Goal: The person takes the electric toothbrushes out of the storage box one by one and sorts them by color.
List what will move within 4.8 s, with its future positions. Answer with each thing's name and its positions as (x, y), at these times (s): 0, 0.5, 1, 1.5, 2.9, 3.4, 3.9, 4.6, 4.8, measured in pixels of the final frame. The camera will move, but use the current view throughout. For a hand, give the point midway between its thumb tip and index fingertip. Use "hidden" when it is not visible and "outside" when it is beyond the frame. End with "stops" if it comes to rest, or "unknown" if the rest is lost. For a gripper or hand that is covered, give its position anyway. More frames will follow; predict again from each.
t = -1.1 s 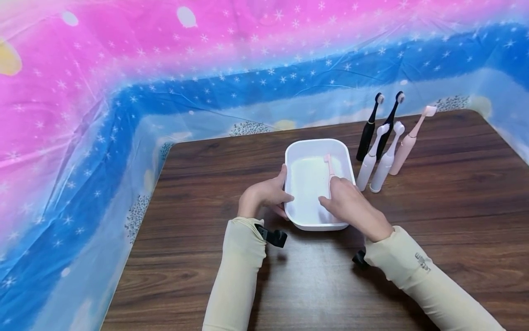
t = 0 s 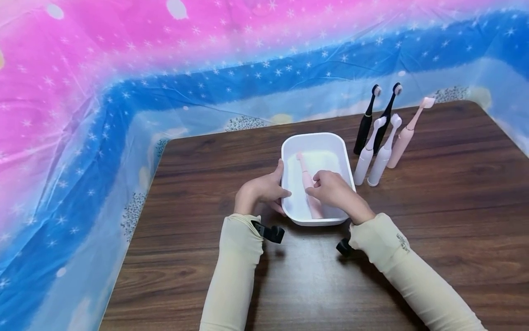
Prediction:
pink electric toothbrush: (309, 187) (298, 187) (297, 187) (297, 186) (305, 175) (316, 172) (340, 170) (407, 152) (431, 144)
right hand: (303, 186) (294, 186) (292, 186) (291, 187) (299, 175) (310, 175) (333, 176) (392, 164) (411, 155)

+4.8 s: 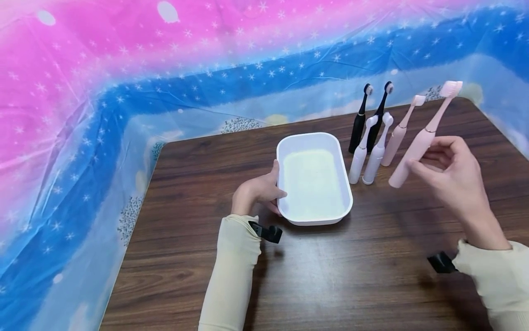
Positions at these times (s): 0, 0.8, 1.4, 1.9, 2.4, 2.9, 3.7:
right hand: (403, 155) (409, 142) (408, 144) stops

